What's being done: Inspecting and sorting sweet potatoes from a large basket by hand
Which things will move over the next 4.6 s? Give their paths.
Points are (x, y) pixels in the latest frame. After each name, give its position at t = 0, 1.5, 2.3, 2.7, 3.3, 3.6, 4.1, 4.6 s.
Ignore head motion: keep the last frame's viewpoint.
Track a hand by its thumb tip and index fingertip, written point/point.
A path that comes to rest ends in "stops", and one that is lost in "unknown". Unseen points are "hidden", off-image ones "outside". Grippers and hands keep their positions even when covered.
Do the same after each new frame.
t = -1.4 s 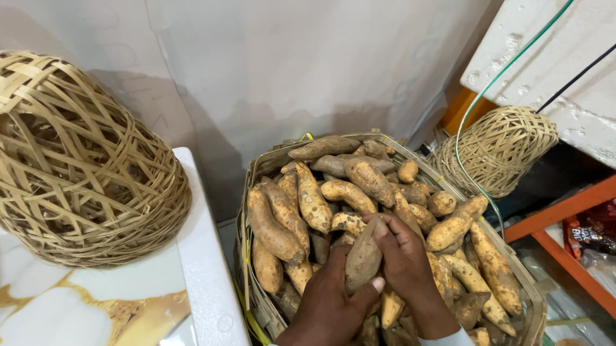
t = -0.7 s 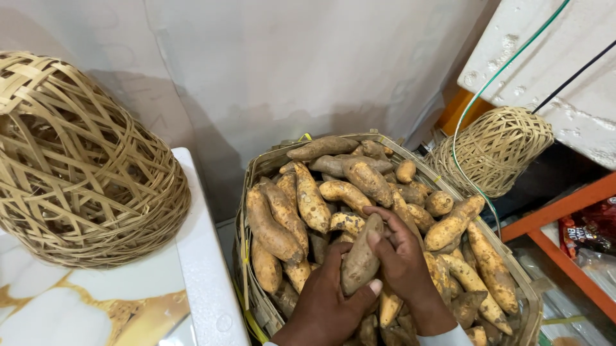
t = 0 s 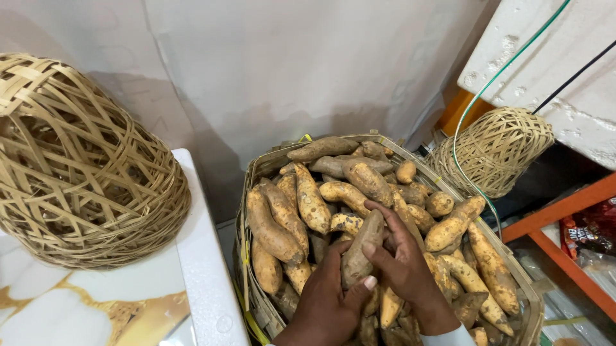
right hand: (366, 244)/(364, 204) (369, 244)/(369, 204) (367, 244)/(370, 206) (369, 243)/(367, 214) (374, 236)/(367, 214) (366, 245)/(362, 215) (375, 231)/(365, 218) (375, 238)/(366, 216)

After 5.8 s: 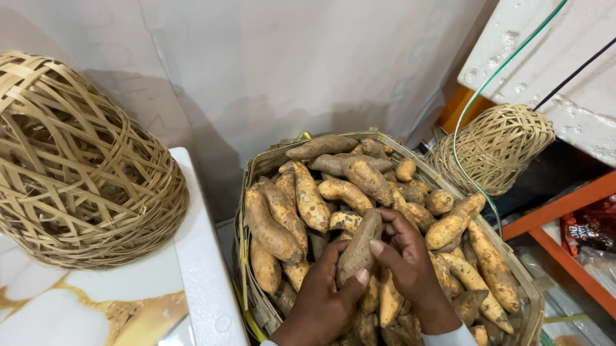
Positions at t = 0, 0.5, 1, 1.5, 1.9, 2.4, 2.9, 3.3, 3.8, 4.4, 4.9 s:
left hand: (366, 268)/(362, 245) (365, 275)/(359, 244) (366, 272)/(361, 247) (368, 272)/(361, 246) (368, 269)/(360, 245) (367, 267)/(360, 247) (363, 264)/(356, 246) (367, 266)/(358, 246) (372, 273)/(361, 243) (338, 247)/(317, 222) (337, 246)/(348, 222)
right hand: (374, 242)/(367, 215) (374, 243)/(369, 218) (379, 230)/(372, 221) (380, 227)/(374, 225) (374, 231)/(370, 218) (370, 234)/(369, 217) (373, 229)/(368, 218) (386, 221)/(370, 219) (385, 222)/(376, 218) (394, 250)/(384, 238) (346, 272)/(373, 198)

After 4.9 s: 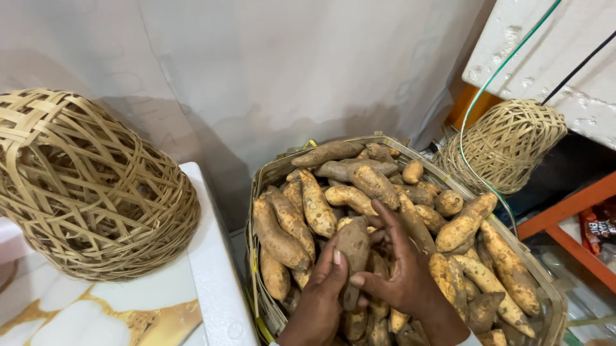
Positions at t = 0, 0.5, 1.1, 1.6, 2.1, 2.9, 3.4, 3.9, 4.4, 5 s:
right hand: (351, 276)/(377, 202) (361, 263)/(362, 218) (363, 256)/(355, 219) (364, 262)/(356, 218) (358, 266)/(355, 218) (359, 267)/(355, 220) (367, 257)/(357, 222) (367, 258)/(358, 222) (363, 263)/(357, 222) (370, 258)/(358, 222)

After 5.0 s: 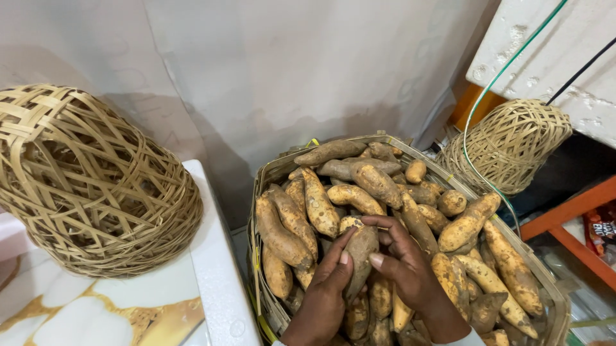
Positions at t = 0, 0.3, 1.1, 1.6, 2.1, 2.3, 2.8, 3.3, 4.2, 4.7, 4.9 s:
left hand: (349, 251)/(357, 227) (349, 251)/(357, 226) (348, 252)/(358, 228) (349, 254)/(357, 228) (350, 255)/(358, 228) (348, 251)/(354, 226) (349, 252)/(358, 227) (347, 252)/(357, 228) (343, 249)/(353, 226) (365, 260)/(371, 247) (367, 264)/(372, 243)
right hand: (373, 258)/(362, 222) (374, 251)/(362, 221) (370, 266)/(363, 222) (370, 259)/(361, 222) (374, 256)/(361, 221) (367, 262)/(360, 221) (372, 254)/(362, 221) (369, 264)/(362, 222) (391, 223)/(380, 217) (384, 235)/(367, 236) (388, 231)/(371, 239)

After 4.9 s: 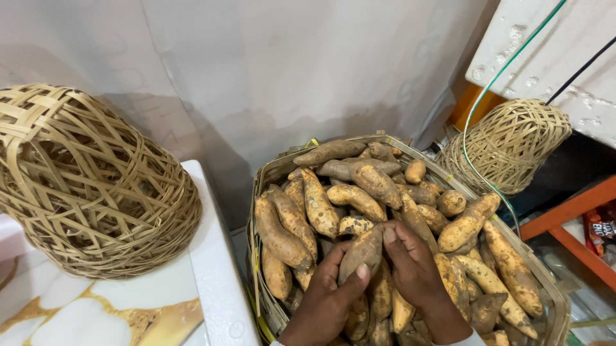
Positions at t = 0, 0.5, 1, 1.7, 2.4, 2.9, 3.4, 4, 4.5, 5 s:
muddy brown sweet potato: (362, 257) (365, 259) (362, 265) (354, 270) (346, 271) stops
left hand: (367, 264)/(372, 244) (366, 262)/(376, 243) (354, 253)/(369, 253) (341, 246)/(364, 254) (331, 238)/(364, 268) (331, 238)/(366, 262) (329, 238)/(364, 261) (327, 237)/(364, 263) (328, 238)/(360, 257) (330, 239)/(360, 256)
right hand: (388, 231)/(371, 239) (390, 233)/(379, 242) (391, 232)/(377, 244) (382, 240)/(376, 236) (366, 253)/(360, 233) (381, 240)/(369, 236) (377, 245)/(369, 231) (383, 237)/(372, 234) stops

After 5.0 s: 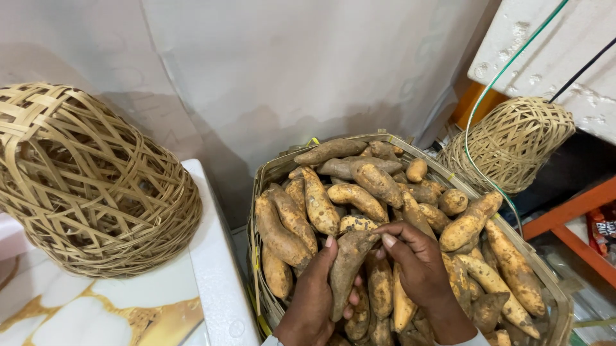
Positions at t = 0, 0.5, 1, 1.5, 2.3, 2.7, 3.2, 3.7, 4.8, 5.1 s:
muddy brown sweet potato: (346, 268) (348, 268) (348, 268) (347, 266) (347, 266) (348, 265) (350, 264) (362, 258) (373, 266) (368, 263)
left hand: (330, 239)/(360, 256) (334, 239)/(357, 253) (334, 240)/(358, 250) (333, 239)/(356, 246) (333, 240)/(354, 251) (334, 239)/(355, 252) (338, 239)/(352, 239) (362, 258)/(364, 249) (386, 290)/(377, 260) (381, 283)/(372, 252)
right hand: (387, 238)/(375, 234) (377, 243)/(373, 235) (377, 241)/(372, 234) (385, 228)/(378, 226) (385, 233)/(385, 214) (389, 226)/(383, 231) (383, 231)/(387, 217) (389, 225)/(373, 239) (391, 232)/(373, 233) (372, 252)/(368, 228)

